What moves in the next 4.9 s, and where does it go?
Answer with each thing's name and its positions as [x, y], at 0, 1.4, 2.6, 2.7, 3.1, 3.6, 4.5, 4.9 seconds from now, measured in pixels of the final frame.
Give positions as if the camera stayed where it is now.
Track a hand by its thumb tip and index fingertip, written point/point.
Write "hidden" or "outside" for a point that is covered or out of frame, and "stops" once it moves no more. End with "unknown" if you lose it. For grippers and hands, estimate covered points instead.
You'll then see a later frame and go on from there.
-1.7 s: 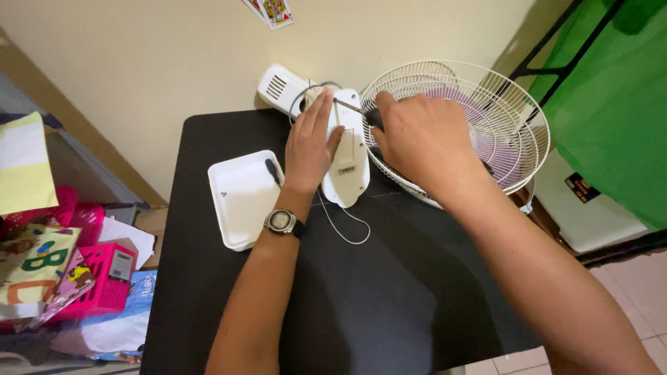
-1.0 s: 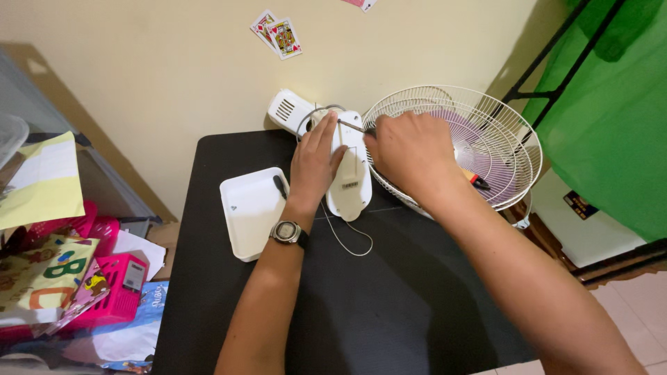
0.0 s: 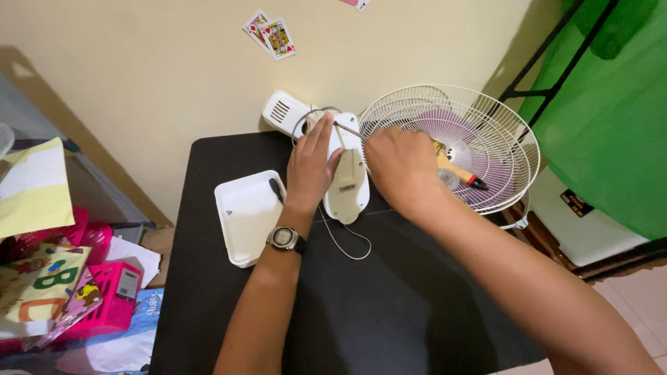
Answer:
long screwdriver with red and black handle: [370, 141] [366, 132] [403, 176] [400, 177] [397, 176] [404, 183] stops
left hand: [342, 151]/[328, 115] [340, 151]/[327, 115] [337, 169]/[317, 139] [337, 170]/[317, 139] [337, 171]/[317, 140] [277, 191]/[277, 176] [204, 202]/[200, 193] [203, 202]/[201, 192]
right hand: [379, 151]/[383, 150] [362, 138]/[381, 146] [396, 177]/[399, 169] [394, 179]/[398, 170] [390, 174]/[392, 166] [332, 178]/[328, 167] [218, 211]/[218, 206] [218, 208]/[220, 206]

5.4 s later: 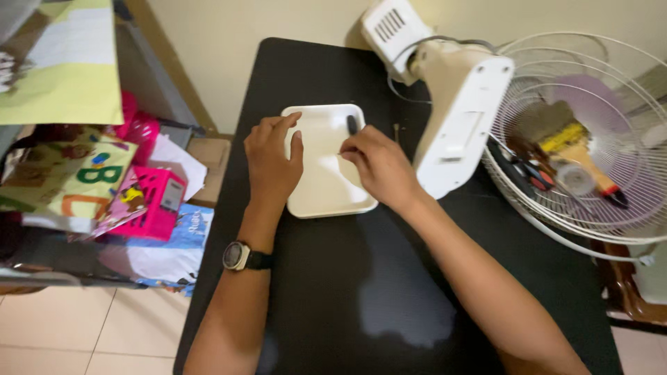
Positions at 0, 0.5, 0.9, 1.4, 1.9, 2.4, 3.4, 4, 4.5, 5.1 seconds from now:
white fan motor and base assembly: [450, 81] [450, 81] [450, 100] [455, 100] [466, 100] [453, 91] [427, 94] [430, 105] [431, 103] [452, 98]
small metal screw: [339, 154] [541, 107] [526, 95] [523, 98] [525, 103] hidden hidden hidden hidden hidden
left hand: [298, 135]/[299, 115] [437, 128]/[438, 100] [416, 63]/[386, 48] [423, 44]/[389, 37] [433, 41]/[389, 12] [413, 31]/outside [385, 43]/outside [386, 51]/outside [395, 99]/[389, 68] [454, 184]/[470, 134]
right hand: [348, 155]/[345, 150] [554, 108]/[552, 101] [542, 97]/[536, 92] [543, 94]/[532, 95] [547, 97]/[535, 100] [528, 94]/[515, 99] [489, 99]/[481, 103] [478, 104]/[470, 113] [479, 112]/[475, 119] [480, 154]/[473, 157]

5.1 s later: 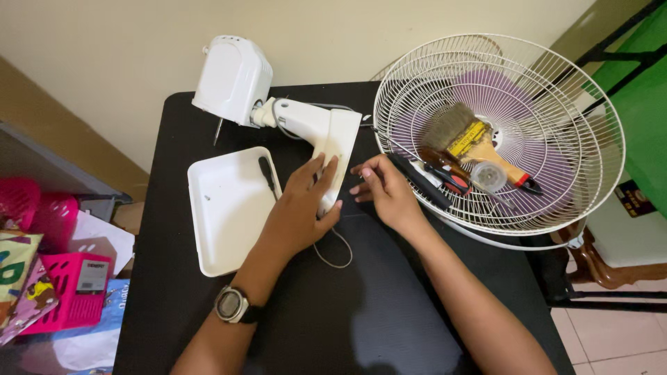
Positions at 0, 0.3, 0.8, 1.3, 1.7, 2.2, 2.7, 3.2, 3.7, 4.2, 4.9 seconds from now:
white fan motor and base assembly: [318, 126] [319, 126] [318, 125] [313, 131] stops
small metal screw: hidden hidden [357, 184] [349, 187] stops
left hand: [340, 207]/[336, 158] [339, 199]/[332, 152] [336, 198]/[329, 153] [336, 218]/[323, 168] [338, 219]/[323, 171] stops
right hand: [365, 170]/[363, 173] [369, 175]/[366, 178] [365, 186]/[360, 180] [356, 188]/[353, 185] [352, 183]/[350, 177] stops

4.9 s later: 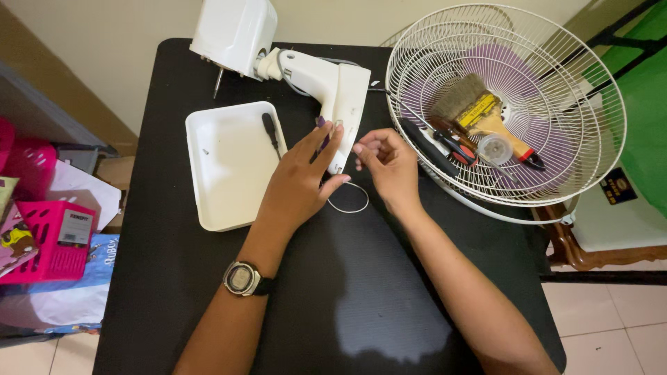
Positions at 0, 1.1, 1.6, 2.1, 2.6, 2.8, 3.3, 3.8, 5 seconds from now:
long screwdriver with red and black handle: [441, 138] [441, 138] [441, 138] [441, 138] [441, 138] [439, 138] [436, 140] [452, 144] [434, 157]
left hand: [349, 182]/[341, 126] [349, 180]/[340, 125] [348, 180]/[340, 124] [350, 181]/[340, 126] [351, 175]/[340, 123] [351, 150]/[349, 111] [351, 136]/[354, 107] [348, 137]/[351, 104] [352, 154]/[356, 114]
right hand: [357, 147]/[361, 142] [355, 147]/[356, 147] [355, 149]/[356, 142] [355, 151]/[354, 141] [377, 148]/[378, 142] [413, 132]/[415, 126] [433, 145]/[431, 129] [454, 151]/[442, 134] [440, 163]/[423, 150]

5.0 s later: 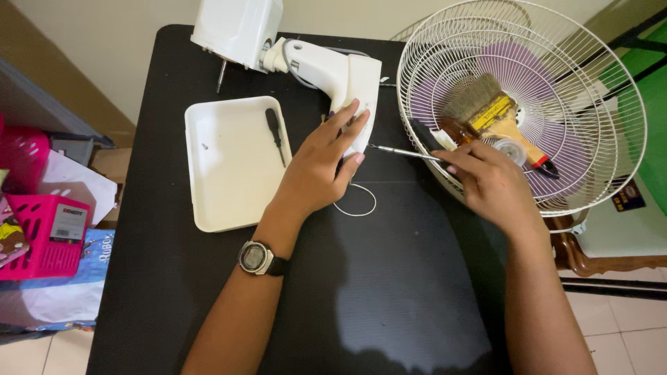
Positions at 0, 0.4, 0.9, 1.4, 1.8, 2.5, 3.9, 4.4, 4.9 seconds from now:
long screwdriver with red and black handle: [446, 160] [447, 164] [446, 167] [446, 171] [446, 171] [445, 168] [440, 168] [443, 145] [436, 145]
left hand: [361, 156]/[366, 113] [360, 156]/[366, 112] [365, 164]/[366, 110] [363, 163]/[365, 111] [359, 152]/[361, 114] [361, 147]/[361, 107] [358, 152]/[363, 101] stops
right hand: [453, 167]/[435, 153] [451, 172]/[435, 156] [439, 175]/[444, 162] [435, 181]/[441, 168] [434, 182]/[442, 167] [439, 173]/[444, 164] [427, 178]/[437, 158] [434, 156]/[441, 138] [428, 150]/[432, 139]

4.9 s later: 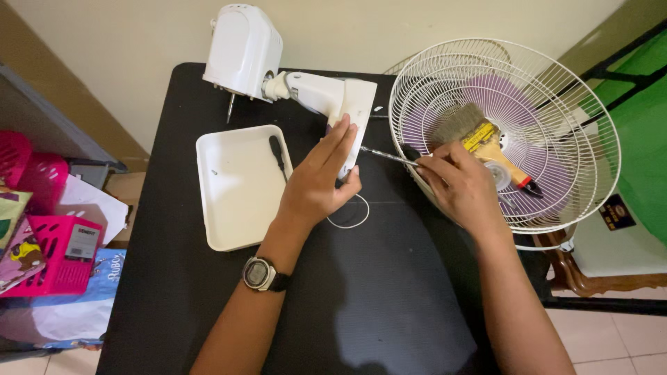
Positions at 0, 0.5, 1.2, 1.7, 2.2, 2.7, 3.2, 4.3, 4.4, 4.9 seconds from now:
left hand: [354, 168]/[355, 125] [358, 174]/[360, 133] [359, 177]/[362, 137] stops
right hand: [418, 171]/[422, 161] [425, 169]/[429, 163] [418, 175]/[425, 164] [418, 179]/[420, 168] [414, 179]/[418, 170] [414, 178]/[418, 169] [414, 179]/[416, 168] [414, 178]/[407, 171] stops

